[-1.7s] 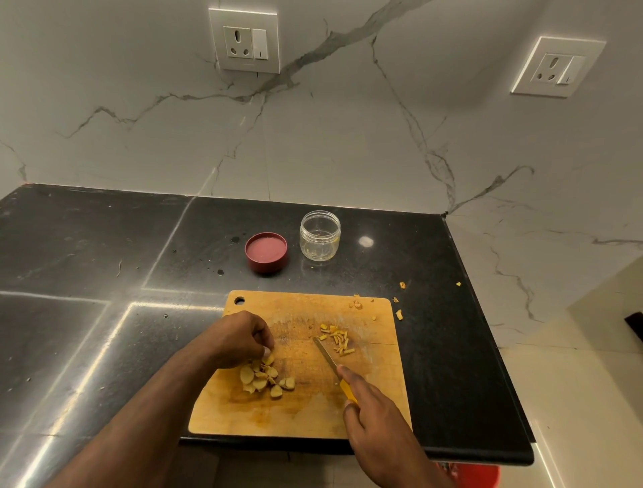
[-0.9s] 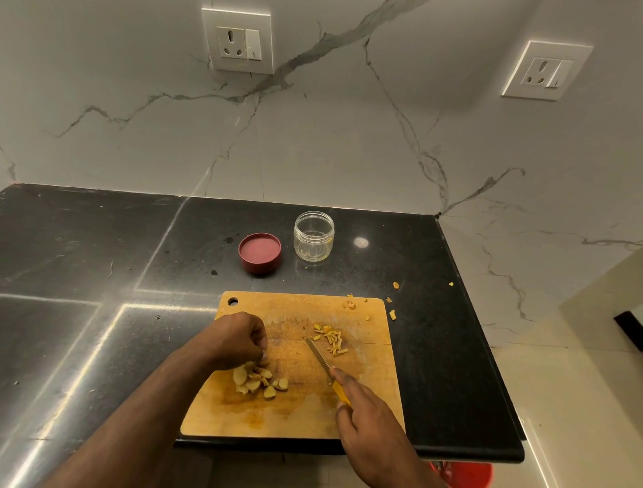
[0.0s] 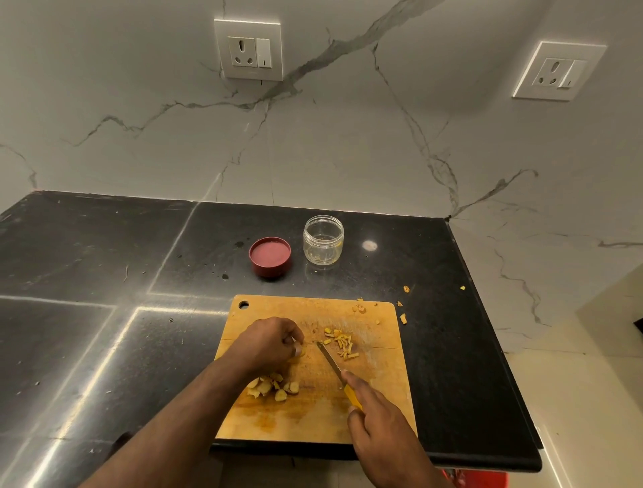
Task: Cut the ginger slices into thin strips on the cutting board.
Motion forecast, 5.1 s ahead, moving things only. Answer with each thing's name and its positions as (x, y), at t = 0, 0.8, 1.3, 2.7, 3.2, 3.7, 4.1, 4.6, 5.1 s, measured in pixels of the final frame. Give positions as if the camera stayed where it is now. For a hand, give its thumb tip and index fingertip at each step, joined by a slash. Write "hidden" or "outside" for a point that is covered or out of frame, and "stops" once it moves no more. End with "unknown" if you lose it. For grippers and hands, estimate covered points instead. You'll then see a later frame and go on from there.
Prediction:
yellow-handled knife: (341, 376) (341, 379) (321, 384) (324, 383) (343, 378) (313, 367) (308, 370) (305, 363) (308, 368)
left hand: (298, 347)/(305, 339) (293, 343)/(304, 336) (283, 338)/(297, 336) (287, 334)/(294, 329) (295, 341)/(301, 334) (297, 340)/(299, 337) (293, 337)/(294, 340) stops
right hand: (346, 401)/(339, 362) (348, 405)/(340, 365) (329, 407)/(317, 367) (332, 406)/(323, 366) (346, 401)/(336, 363) (313, 391)/(311, 349) (310, 402)/(306, 360) (305, 389)/(303, 350) (311, 398)/(308, 356)

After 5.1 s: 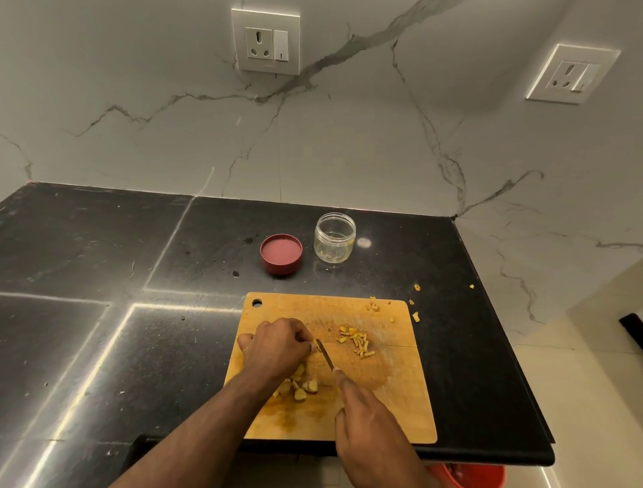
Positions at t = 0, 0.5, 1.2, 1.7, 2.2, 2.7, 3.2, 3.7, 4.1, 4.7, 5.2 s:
yellow-handled knife: (332, 367) (334, 378) (329, 376) (323, 363) (329, 369) (332, 380) (328, 373) (346, 376) (340, 383) (345, 381) (348, 379)
left hand: (311, 337)/(309, 338) (310, 338)/(309, 341) (308, 338)/(308, 342) (309, 338)/(307, 343) (309, 343)/(307, 345) (308, 343)/(307, 342) (289, 333)/(300, 332) (290, 353)/(298, 352) (298, 355)/(299, 358) (307, 343)/(313, 342) (312, 339)/(314, 330)
right hand: (336, 397)/(330, 355) (338, 407)/(332, 363) (334, 406)/(327, 364) (327, 390)/(322, 349) (334, 398)/(328, 357) (338, 414)/(330, 369) (338, 408)/(331, 365) (354, 402)/(349, 362) (348, 412)/(341, 371) (353, 410)/(345, 369) (355, 407)/(347, 365)

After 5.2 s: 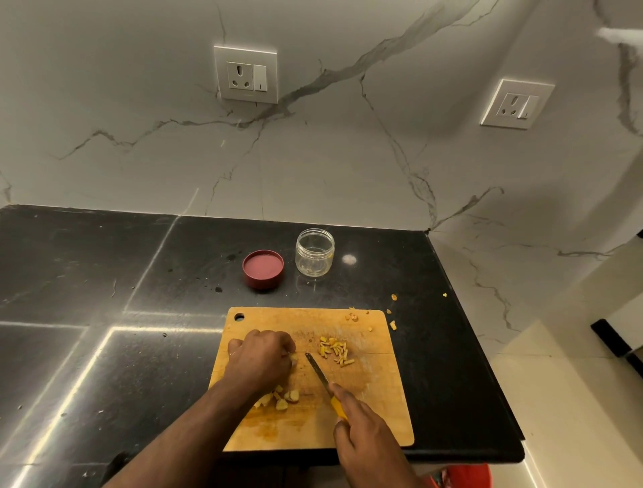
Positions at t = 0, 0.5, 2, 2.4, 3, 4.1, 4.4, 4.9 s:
yellow-handled knife: (327, 385) (323, 385) (314, 377) (306, 372) (307, 372) (311, 380) (313, 378) (311, 385)
left hand: (293, 349)/(295, 341) (294, 350)/(293, 340) (291, 348)/(294, 344) (291, 347)/(294, 351) (290, 347)/(292, 349) (290, 349)/(291, 354) stops
right hand: (334, 412)/(326, 372) (330, 409)/(322, 370) (318, 406)/(313, 363) (312, 404)/(305, 361) (311, 399)/(306, 360) (317, 410)/(310, 370) (317, 406)/(313, 363) (314, 417)/(309, 375)

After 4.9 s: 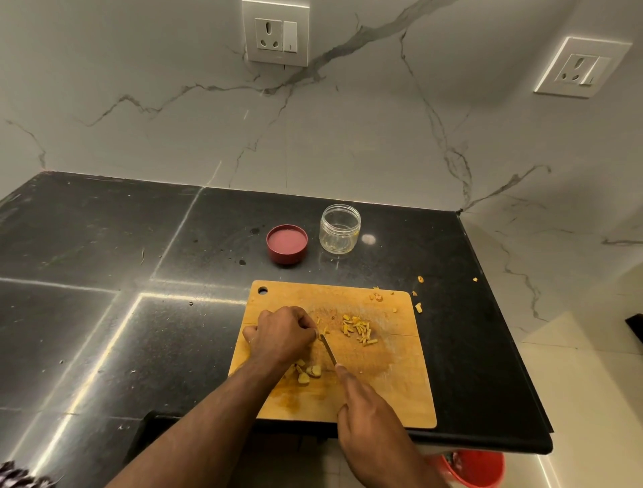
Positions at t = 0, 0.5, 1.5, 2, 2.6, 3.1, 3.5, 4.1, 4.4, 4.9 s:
yellow-handled knife: (335, 362) (334, 362) (351, 379) (354, 368) (362, 362) (325, 353) (356, 357) (353, 359) (361, 358) (369, 361)
left hand: (313, 324)/(313, 329) (313, 325)/(311, 328) (323, 327)/(309, 328) (318, 322)/(328, 320) (317, 318)/(327, 315) (292, 309)/(301, 304) (284, 311)/(289, 306) (275, 323)/(287, 319) (279, 331)/(284, 329) (277, 364)/(279, 346)
right hand: (338, 393)/(333, 352) (340, 393)/(334, 351) (364, 420)/(354, 372) (361, 395)/(350, 359) (371, 386)/(362, 350) (342, 391)/(329, 351) (371, 394)/(357, 351) (370, 395)/(354, 354) (377, 395)/(360, 355) (388, 398)/(369, 361)

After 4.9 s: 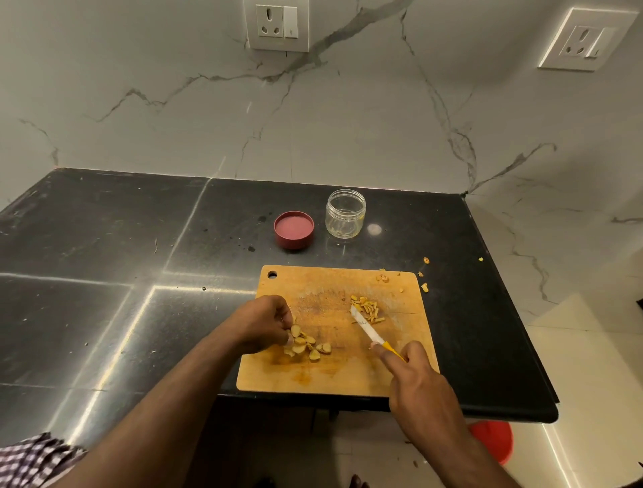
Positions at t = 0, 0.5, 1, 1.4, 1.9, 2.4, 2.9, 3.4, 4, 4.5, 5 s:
yellow-handled knife: (377, 336) (380, 341) (375, 340) (362, 336) (347, 334) (348, 342) (341, 329) (350, 335) (347, 343) (339, 328) (344, 334)
ginger slice: (288, 335) (294, 321) (327, 315) stops
left hand: (289, 342)/(290, 325) (290, 329)/(300, 321) (321, 313)/(330, 304) (322, 314)/(324, 305) (326, 309)/(325, 302) (326, 309)/(325, 307) (325, 309)/(325, 307) (324, 309)/(324, 305) stops
right hand: (396, 370)/(377, 336) (396, 371)/(380, 335) (375, 360)/(372, 327) (368, 355)/(363, 324) (353, 353)/(349, 321) (354, 368)/(348, 331) (347, 352)/(341, 318) (356, 363)/(350, 326) (355, 372)/(346, 344) (346, 353)/(338, 328) (349, 361)/(342, 334)

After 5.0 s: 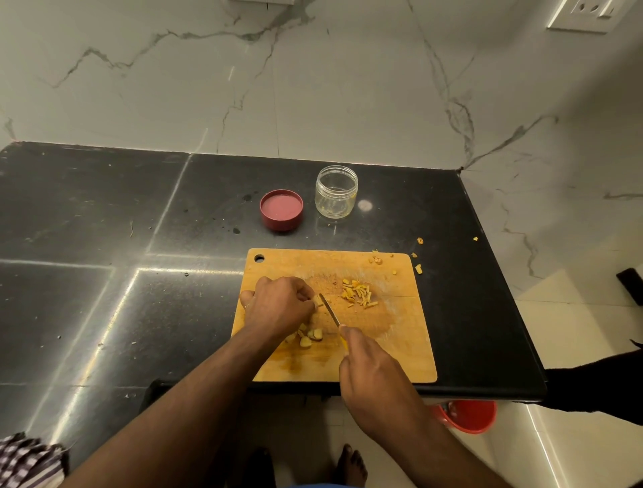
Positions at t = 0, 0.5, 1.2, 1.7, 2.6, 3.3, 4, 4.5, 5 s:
yellow-handled knife: (337, 322) (337, 332) (331, 327) (329, 319) (326, 319) (326, 320) (333, 325) (353, 324) (350, 326)
left hand: (312, 295)/(311, 289) (314, 295)/(311, 293) (311, 295)/(310, 295) (310, 294)/(310, 295) (310, 294)/(308, 298) (309, 297)/(307, 302) (296, 291)/(305, 290) (278, 285)/(295, 282) (289, 323)/(275, 322)
right hand: (342, 350)/(334, 322) (343, 361)/(335, 332) (339, 355)/(329, 325) (336, 343)/(327, 317) (334, 342)/(323, 318) (332, 343)/(324, 317) (344, 348)/(333, 318) (358, 346)/(349, 320) (358, 347)/(350, 323)

